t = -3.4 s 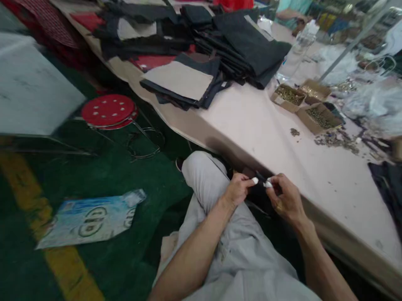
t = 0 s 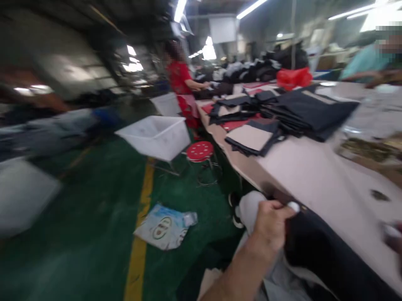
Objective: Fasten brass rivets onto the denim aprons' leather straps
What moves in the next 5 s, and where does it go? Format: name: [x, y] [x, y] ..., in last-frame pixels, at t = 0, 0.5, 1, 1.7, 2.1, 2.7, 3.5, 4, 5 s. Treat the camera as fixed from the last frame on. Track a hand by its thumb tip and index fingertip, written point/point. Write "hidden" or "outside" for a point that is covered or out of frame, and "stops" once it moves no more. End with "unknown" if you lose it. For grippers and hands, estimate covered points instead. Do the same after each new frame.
dark denim apron with brown leather strap: [327, 251] [324, 235] [332, 245] [352, 260] [353, 262] [348, 259] [347, 258] [343, 259] [348, 271]
left hand: [308, 207]/[303, 210] [322, 209]/[314, 212] [335, 219]/[323, 227] [351, 229]/[334, 239] [352, 231]/[337, 238] [350, 231]/[337, 234] [353, 242]/[344, 234] [343, 236]/[336, 233] [347, 243]/[339, 237]
right hand: [367, 233]/[360, 223] [343, 230]/[337, 224] [344, 232]/[339, 234] [354, 242]/[354, 245] [358, 243]/[355, 247] [360, 245]/[357, 249] [356, 247]/[351, 242] [363, 247]/[361, 251] [350, 246]/[352, 251]

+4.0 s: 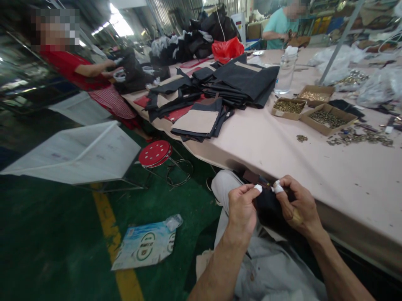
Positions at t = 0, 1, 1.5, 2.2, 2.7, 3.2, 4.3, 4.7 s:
dark denim apron with brown leather strap: [268, 205] [273, 211] [273, 210] [267, 211] [264, 214] [259, 211] [253, 218] [252, 220]
left hand: [264, 189]/[262, 188] [268, 192]/[265, 190] [267, 191]/[264, 188] [263, 196]/[261, 193] [259, 197]/[257, 196] [255, 198]/[255, 197] [249, 203]/[247, 207] [251, 206]/[250, 206]
right hand: [278, 189]/[278, 193] [272, 192]/[275, 195] [270, 193]/[273, 194] [270, 199]/[272, 203] [268, 204]/[264, 204] [268, 202]/[267, 203] [262, 214]/[263, 215] [258, 218]/[256, 218]

